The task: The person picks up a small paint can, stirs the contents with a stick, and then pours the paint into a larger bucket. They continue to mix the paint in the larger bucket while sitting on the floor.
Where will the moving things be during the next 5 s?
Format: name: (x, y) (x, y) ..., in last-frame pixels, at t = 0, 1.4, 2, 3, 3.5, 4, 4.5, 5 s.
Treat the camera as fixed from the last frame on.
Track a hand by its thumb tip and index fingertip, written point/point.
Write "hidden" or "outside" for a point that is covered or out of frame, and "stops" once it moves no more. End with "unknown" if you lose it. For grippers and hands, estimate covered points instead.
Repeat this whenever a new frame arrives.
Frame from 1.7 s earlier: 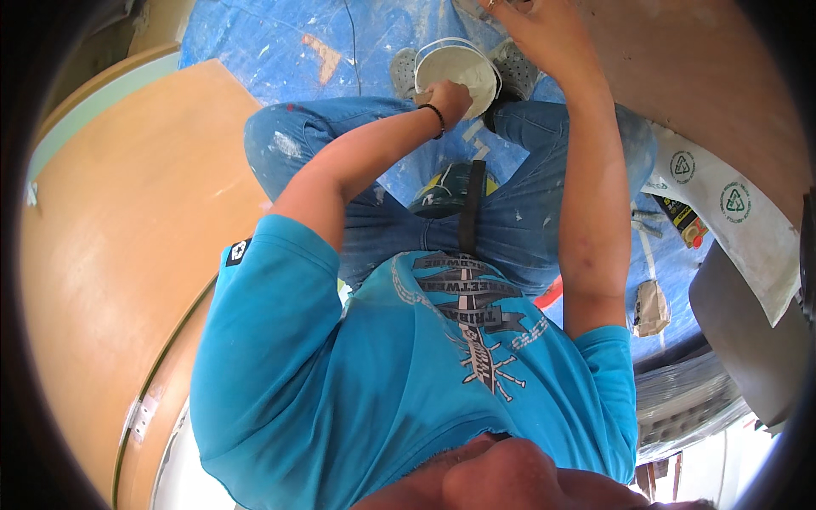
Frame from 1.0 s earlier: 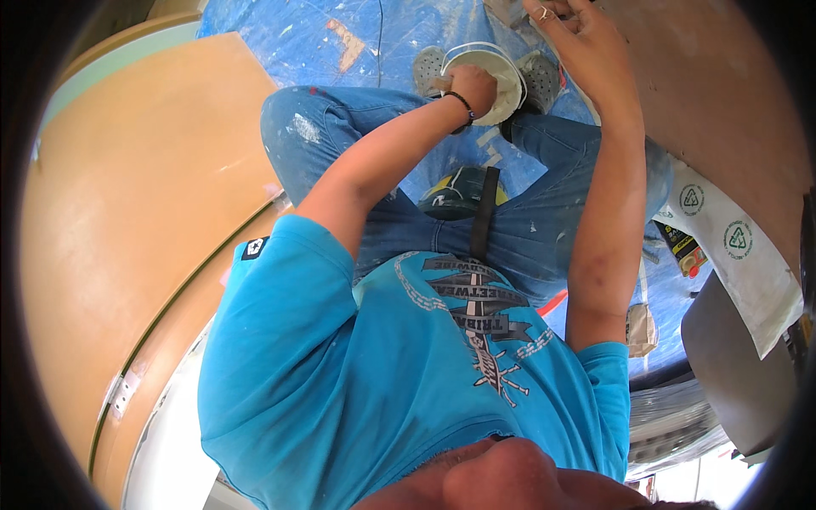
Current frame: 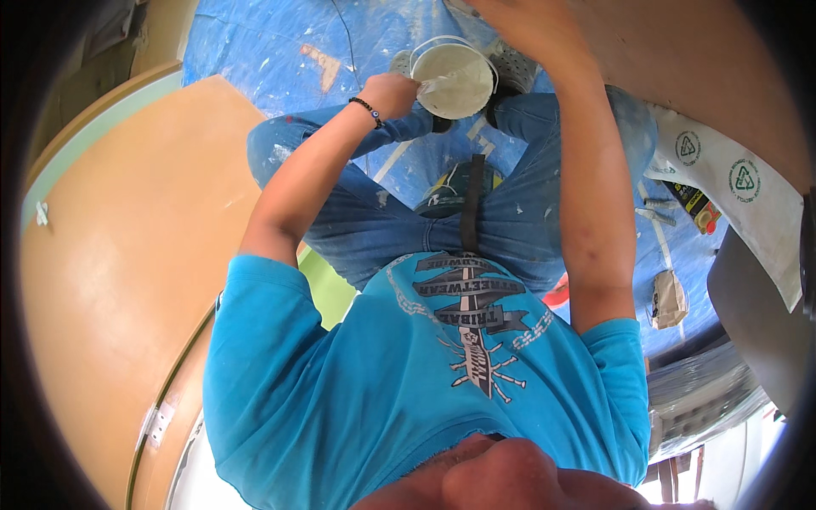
left hand: (403, 99)/(411, 93) (430, 114)/(425, 110) (418, 93)/(416, 94) (417, 99)/(414, 93) (422, 103)/(420, 103) (428, 101)/(425, 101) (435, 100)/(432, 100) (434, 89)/(431, 90)

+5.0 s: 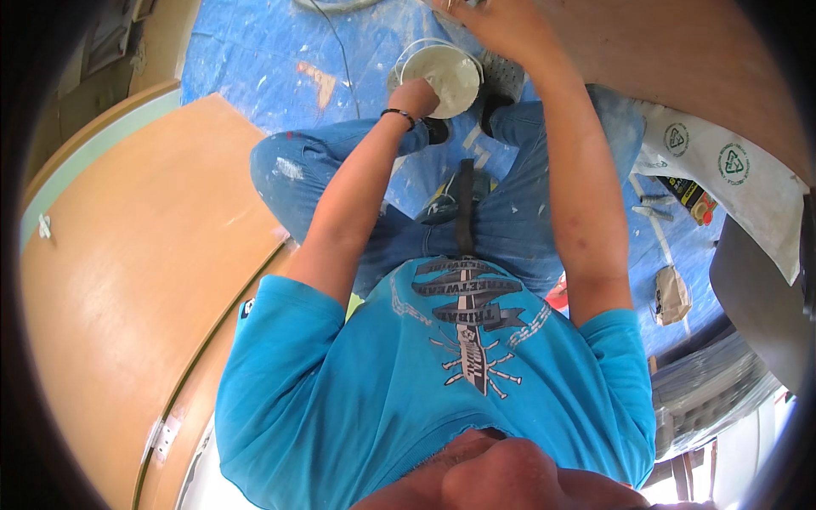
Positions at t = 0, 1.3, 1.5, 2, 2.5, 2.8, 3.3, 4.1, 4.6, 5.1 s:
narrow metal putty knife: (431, 84) (429, 88) (429, 105) (439, 110) (431, 86) (445, 92) (438, 90) (423, 92) (428, 108) (440, 91)
left hand: (428, 100)/(425, 102) (426, 101)/(420, 105) (414, 109)/(407, 114) (427, 117)/(419, 119) (425, 104)/(419, 101) (438, 105)/(436, 106) (429, 112)/(426, 111) (409, 106)/(404, 109) (422, 115)/(414, 118) (434, 105)/(433, 100)

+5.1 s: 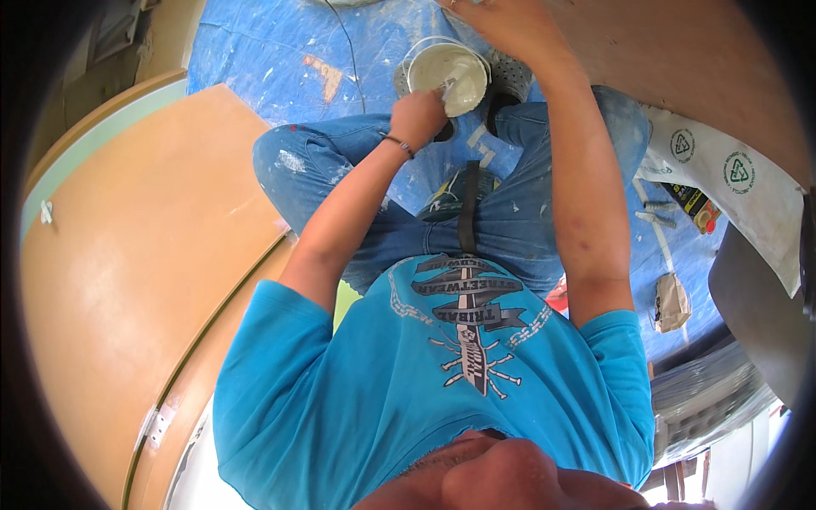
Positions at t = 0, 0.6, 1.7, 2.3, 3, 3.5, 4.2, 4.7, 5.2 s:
narrow metal putty knife: (446, 88) (435, 76) (427, 78) (437, 76) (442, 78) (429, 90) (438, 84) (450, 95) (446, 83)
wide scraper with dark handle: hidden hidden hidden hidden (447, 3) hidden hidden hidden outside
left hand: (440, 102)/(439, 97) (422, 94)/(418, 95) (420, 91)/(415, 90) (431, 84)/(420, 88) (433, 93)/(428, 93) (407, 100)/(403, 101) (431, 99)/(426, 99) (437, 109)/(435, 107) (441, 98)/(436, 97)

